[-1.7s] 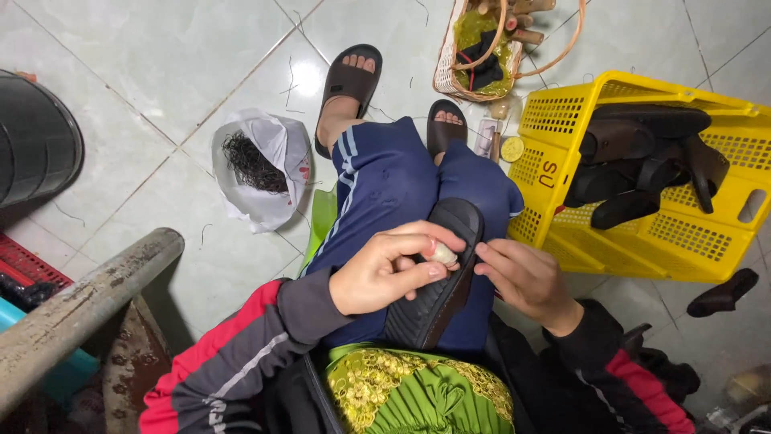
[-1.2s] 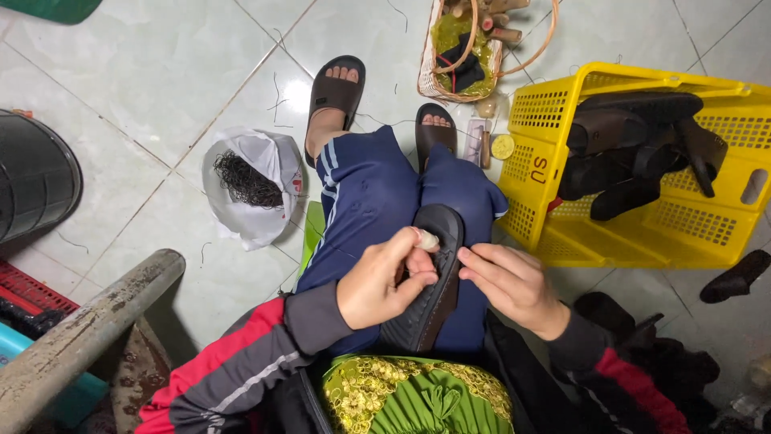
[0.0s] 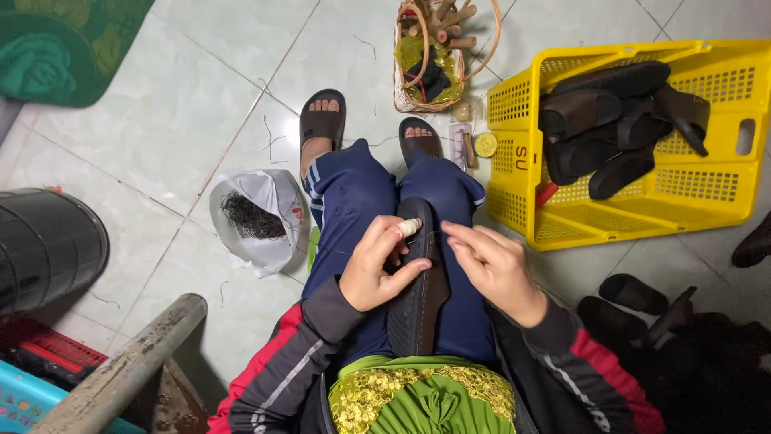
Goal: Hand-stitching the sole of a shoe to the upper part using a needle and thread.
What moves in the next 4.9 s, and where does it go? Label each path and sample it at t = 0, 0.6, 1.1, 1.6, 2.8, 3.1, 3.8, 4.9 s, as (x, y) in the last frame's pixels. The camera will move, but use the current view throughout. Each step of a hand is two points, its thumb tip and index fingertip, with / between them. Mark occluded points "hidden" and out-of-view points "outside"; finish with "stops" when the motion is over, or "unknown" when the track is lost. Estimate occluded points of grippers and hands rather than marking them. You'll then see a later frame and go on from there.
dark brown slide sandal: (417, 277) (429, 275) (428, 271) (428, 271) (427, 270) (428, 269) (427, 267) (452, 275)
wooden-handled stitching awl: (451, 236) (456, 245) (448, 251) (444, 253) (467, 254) (467, 253) (468, 251) hidden
left hand: (429, 261)/(414, 223) (422, 248)/(403, 248) (329, 224)/(333, 196) (400, 241)/(397, 257) (419, 245)/(396, 255) (418, 244)/(392, 259) (416, 243)/(391, 261) (491, 267)/(469, 256)
right hand: (453, 237)/(439, 225) (436, 240)/(439, 236) (442, 242)/(440, 241) (434, 241)/(433, 240) (439, 245)/(440, 235) (440, 246)/(440, 235) (439, 243)/(439, 230) (525, 264)/(520, 253)

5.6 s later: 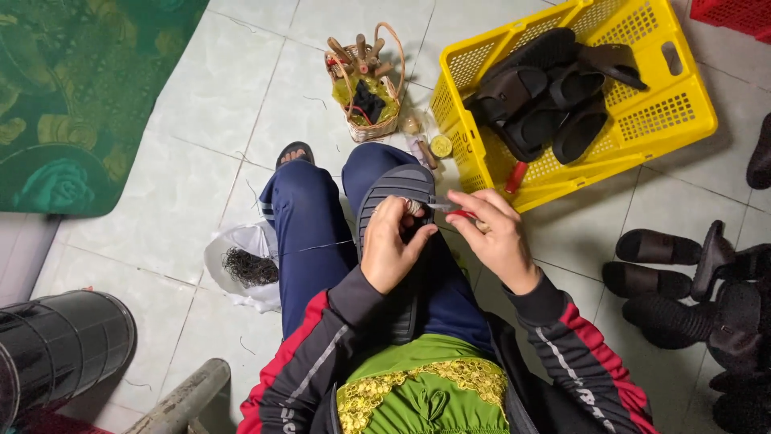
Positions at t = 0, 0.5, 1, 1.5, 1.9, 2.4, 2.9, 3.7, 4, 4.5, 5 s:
dark brown slide sandal: (393, 247) (390, 252) (411, 239) (551, 218) (572, 231) (510, 261) (551, 229) (712, 275) stops
wooden-handled stitching awl: hidden hidden hidden (643, 279) (656, 278) (635, 233) (622, 247) hidden hidden hidden hidden
red thread snips: (453, 210) (449, 213) (466, 182) (725, 247) (720, 250) (637, 231) (668, 214) (504, 204) (467, 235) (449, 248) (454, 237)
left hand: (443, 228)/(419, 216) (440, 229)/(431, 241) (452, 269)/(447, 264) (354, 226)/(358, 216) (354, 206)/(353, 198) (362, 206)/(358, 196) (345, 210)/(343, 198) (344, 204)/(341, 193) (351, 213)/(341, 207) (357, 221)/(345, 216) (376, 218)/(370, 214)
right hand: (445, 219)/(446, 193) (442, 215)/(446, 200) (459, 186)/(462, 178) (679, 251)/(683, 251) (676, 243)/(680, 244) (617, 232)/(601, 220) (641, 219)/(638, 208) (495, 212)/(501, 192) (470, 246)/(465, 226) (464, 256)/(457, 252) (457, 239)/(459, 235)

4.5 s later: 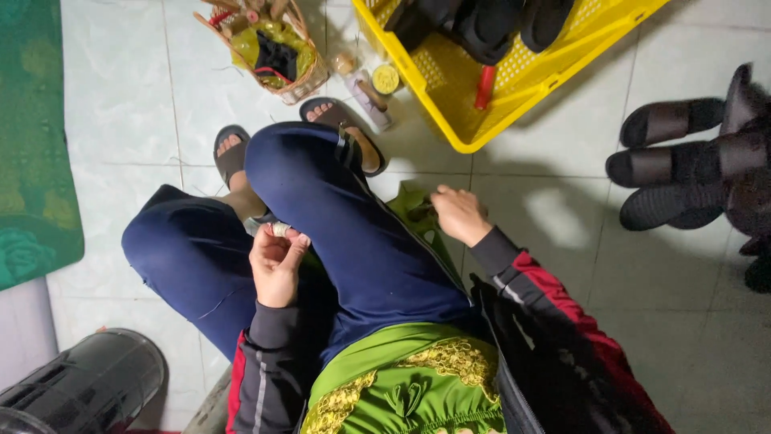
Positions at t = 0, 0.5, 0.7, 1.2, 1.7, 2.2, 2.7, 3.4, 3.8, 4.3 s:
wooden-handled stitching awl: hidden hidden hidden hidden (241, 144) (257, 119) (286, 244) (321, 220) (396, 144) (582, 83)
red thread snips: (426, 206) (426, 197) (424, 169) hidden hidden hidden hidden hidden hidden hidden
length of black thread: hidden hidden hidden hidden hidden hidden hidden (264, 251) (301, 227) (297, 219)
left hand: (307, 234)/(292, 234) (321, 233)/(312, 231) (186, 303)/(173, 301) (126, 346)/(109, 352) (313, 266)/(308, 260) (267, 239)/(263, 233) (278, 242)/(261, 223) (249, 253)/(240, 258) (291, 250)/(260, 255) (281, 245)/(252, 252)
right hand: (444, 209)/(437, 206) (429, 198)/(431, 190) (429, 153)/(424, 130) outside (221, 147)/(209, 143) (234, 123)/(226, 114) (224, 207)/(213, 172) (295, 190)/(304, 197) (352, 67)/(352, 82) (552, 32)/(543, 35)

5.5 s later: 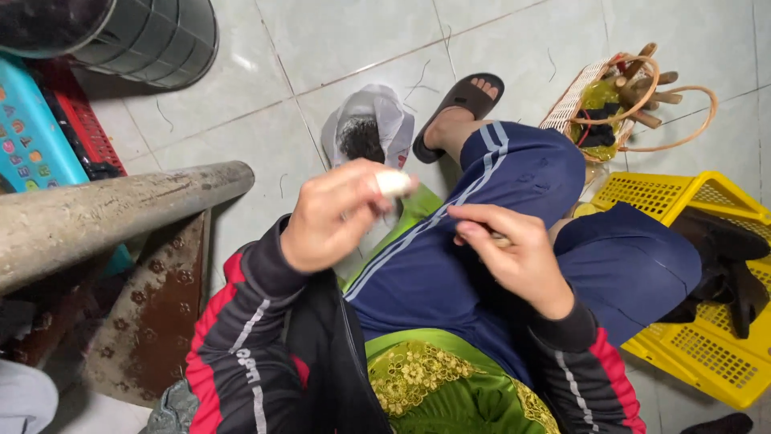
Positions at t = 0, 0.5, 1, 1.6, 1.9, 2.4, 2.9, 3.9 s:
wooden-handled stitching awl: (499, 240) (597, 306) (556, 263) (545, 248) (553, 247) (637, 321) (634, 341) (641, 341)
length of black thread: (431, 200) (501, 218) (462, 229) (465, 230) (468, 223) (492, 233) (489, 245) (475, 226)
left hand: (386, 198)/(404, 188) (339, 113)/(346, 95) (345, 194)/(347, 191) (329, 177)/(332, 153) (319, 151)/(319, 145) (450, 218)/(459, 178) (359, 192)/(369, 194) (341, 140)/(328, 101)
right hand: (462, 225)/(450, 216) (631, 301)/(614, 291) (520, 253)/(514, 236) (512, 236)/(509, 221) (519, 230)/(521, 214) (610, 288)/(620, 271) (616, 315)/(629, 301) (625, 314)/(634, 305)

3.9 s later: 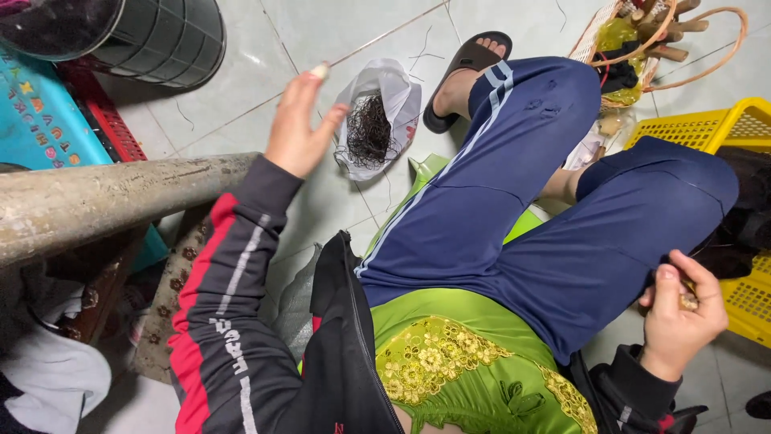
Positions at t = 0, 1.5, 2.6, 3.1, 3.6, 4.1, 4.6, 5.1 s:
dark brown slide sandal: hidden outside outside outside outside (688, 273) (631, 251) (625, 246)
wooden-handled stitching awl: (687, 298) (632, 258) (699, 273) outside outside (670, 403) (602, 362) (544, 328)
length of black thread: (494, 193) hidden hidden hidden hidden (530, 209) stops
left hand: (344, 109)/(327, 69) (566, 280)/(602, 245) (473, 226)/(477, 190) (606, 251)/(618, 245) (507, 128)/(526, 106) (541, 349)/(576, 247) (533, 313)/(560, 243) (533, 320)/(569, 248)
right hand: (667, 270)/(676, 259) (674, 247)/(677, 245) (701, 284)/(702, 278) outside (736, 404)/(768, 421) (530, 336)/(529, 323) (539, 302)/(569, 257) (532, 327)/(552, 302)

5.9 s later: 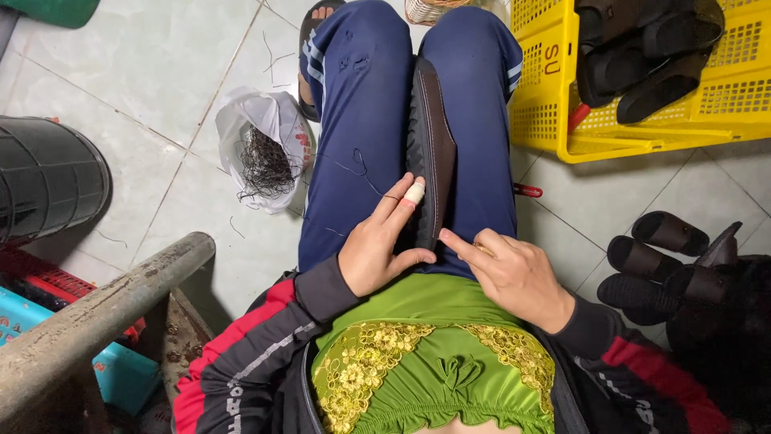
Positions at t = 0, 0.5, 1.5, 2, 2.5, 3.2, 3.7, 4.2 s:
dark brown slide sandal: (430, 154) (428, 157) (404, 174) (404, 174) (404, 174) (404, 174) (422, 164) (427, 164)
wooden-handled stitching awl: (479, 250) (484, 251) (451, 265) (470, 263) (459, 255) (446, 246) (503, 247) hidden
length of black thread: (361, 166) (356, 165) (372, 278) (420, 219) (428, 245) (403, 239) (442, 244) (458, 236)
left hand: (440, 261)/(423, 180) (440, 266)/(423, 180) (349, 290)/(366, 271) (314, 199)/(321, 195) (425, 269)/(427, 229) (385, 247)/(394, 231) (418, 245)/(412, 240) (367, 238)/(375, 222)
right hand: (471, 253)/(442, 231) (473, 256)/(445, 231) (468, 313)/(451, 305) (526, 235)/(529, 227) (445, 252)/(444, 248) (441, 251)/(438, 234) (524, 236)/(505, 218) (632, 245)/(628, 214)

